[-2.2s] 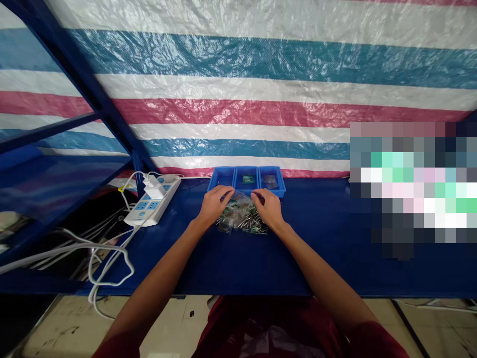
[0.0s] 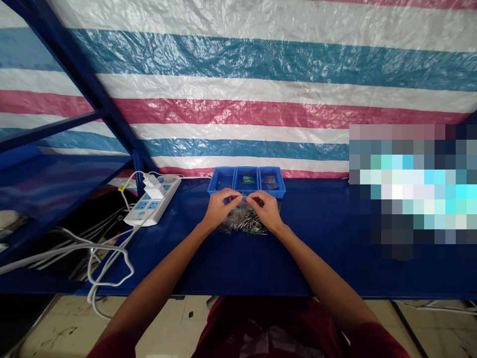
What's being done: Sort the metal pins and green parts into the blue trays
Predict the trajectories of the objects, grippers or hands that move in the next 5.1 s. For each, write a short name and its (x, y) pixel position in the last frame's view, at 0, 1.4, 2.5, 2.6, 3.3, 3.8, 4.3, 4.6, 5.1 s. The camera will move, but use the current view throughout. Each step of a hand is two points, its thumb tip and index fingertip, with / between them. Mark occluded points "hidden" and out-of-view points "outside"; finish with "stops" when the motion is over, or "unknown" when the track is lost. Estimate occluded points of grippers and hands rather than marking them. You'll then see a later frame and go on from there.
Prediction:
small clear plastic bag: (244, 201) (242, 201) (244, 196) (246, 200) (243, 198) (250, 201) (268, 180) stops
left hand: (242, 198)/(241, 199) (239, 196)/(237, 200) (240, 194)/(243, 193) (243, 198)/(244, 198) (240, 195)/(241, 189) (235, 190)/(236, 195) (235, 192)/(236, 196) (239, 199)/(240, 199) (239, 199)/(240, 200)
right hand: (248, 199)/(247, 202) (246, 201)/(245, 205) (251, 198)/(246, 199) (251, 197)/(247, 199) (250, 198)/(246, 198) (248, 198)/(250, 203) (267, 187)/(267, 185) (264, 202)/(262, 200) (262, 209)/(267, 202)

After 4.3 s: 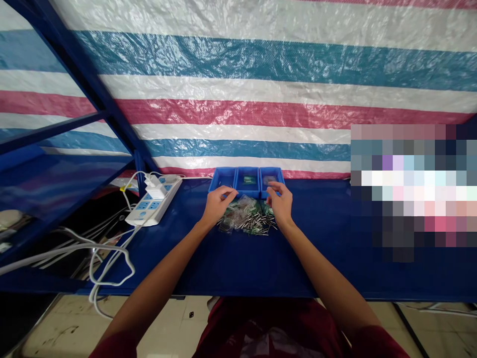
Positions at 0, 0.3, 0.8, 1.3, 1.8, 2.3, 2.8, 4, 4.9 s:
bagged green circuit board: hidden hidden hidden hidden (260, 203) (256, 199) (249, 202) stops
left hand: (236, 192)/(237, 196) (240, 200)/(241, 200) (240, 199)/(241, 200) (240, 199)/(241, 201) (240, 199)/(241, 201) (241, 197)/(242, 189) (245, 203)/(244, 202) (242, 198)/(243, 197) (242, 199)/(239, 202)
right hand: (268, 188)/(268, 185) (265, 202)/(263, 201) (263, 209)/(268, 202) (267, 208)/(266, 201) (268, 207)/(265, 201) (261, 196)/(253, 193) (257, 199)/(248, 198) (252, 197)/(254, 200) (246, 202)/(247, 208)

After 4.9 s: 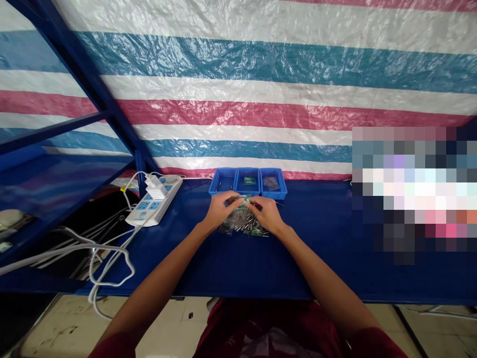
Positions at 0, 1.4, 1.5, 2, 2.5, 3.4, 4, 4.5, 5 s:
left hand: (243, 199)/(240, 203) (242, 197)/(239, 197) (241, 196)/(238, 191) (245, 201)/(243, 199) (243, 199)/(243, 196) stops
right hand: (246, 203)/(248, 209) (255, 197)/(249, 190) (257, 198)/(248, 188) (254, 198)/(250, 194) (253, 198)/(251, 196) (256, 199)/(246, 196) (255, 198)/(249, 188) (252, 198)/(252, 190) (252, 198)/(250, 197)

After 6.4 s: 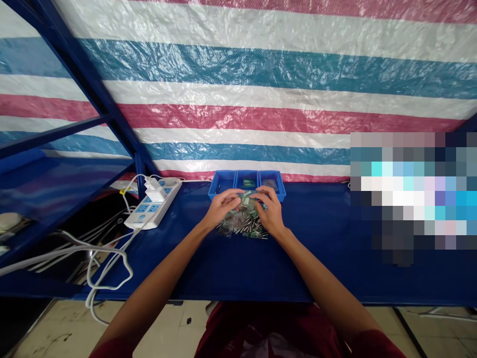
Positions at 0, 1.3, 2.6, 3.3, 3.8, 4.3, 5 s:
left hand: (243, 201)/(244, 192) (240, 197)/(239, 192) (246, 206)/(242, 211) (243, 201)/(241, 195) (244, 201)/(242, 201) (235, 192)/(241, 198) (243, 200)/(242, 200)

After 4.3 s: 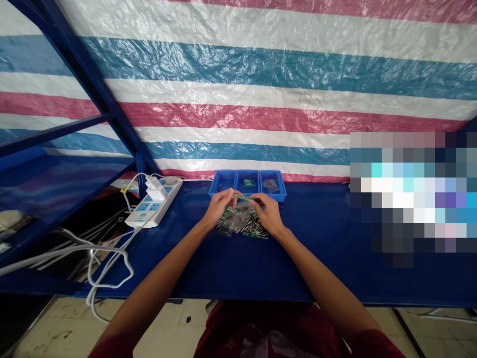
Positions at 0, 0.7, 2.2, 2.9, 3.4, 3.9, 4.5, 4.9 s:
left hand: (236, 191)/(241, 197) (243, 199)/(242, 200) (242, 199)/(237, 207) (243, 200)/(240, 203) (245, 203)/(243, 192) (245, 203)/(240, 211) (240, 198)/(234, 209) (230, 189)/(229, 200)
right hand: (251, 201)/(248, 201) (250, 199)/(251, 201) (250, 201)/(253, 207) (250, 199)/(253, 205) (246, 203)/(249, 206) (247, 201)/(253, 209) (248, 201)/(250, 203) (251, 199)/(251, 197)

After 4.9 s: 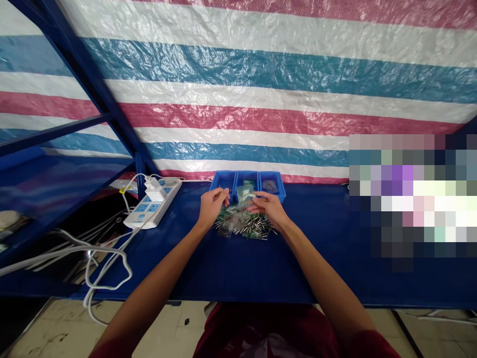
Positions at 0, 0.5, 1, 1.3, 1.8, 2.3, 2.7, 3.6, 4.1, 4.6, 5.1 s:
small clear bag with metal pin: hidden hidden hidden hidden (237, 211) (238, 207) (246, 204) (248, 204) (246, 204) stops
left hand: (229, 190)/(229, 201) (242, 218)/(241, 209) (241, 217)/(239, 211) (236, 222)/(238, 212) (235, 215)/(238, 214) (239, 200)/(238, 200) (244, 202)/(242, 200) (247, 209)/(248, 200) (245, 203)/(244, 204) (240, 202)/(239, 206) (241, 201)/(240, 200)
right hand: (250, 200)/(250, 198) (250, 213)/(255, 213) (250, 218)/(253, 215) (250, 217)/(252, 215) (249, 217)/(252, 215) (241, 210)/(243, 211) (248, 203)/(250, 208) (251, 198)/(254, 207) (250, 202)/(249, 206) (244, 208)/(244, 211) (247, 206)/(247, 209)

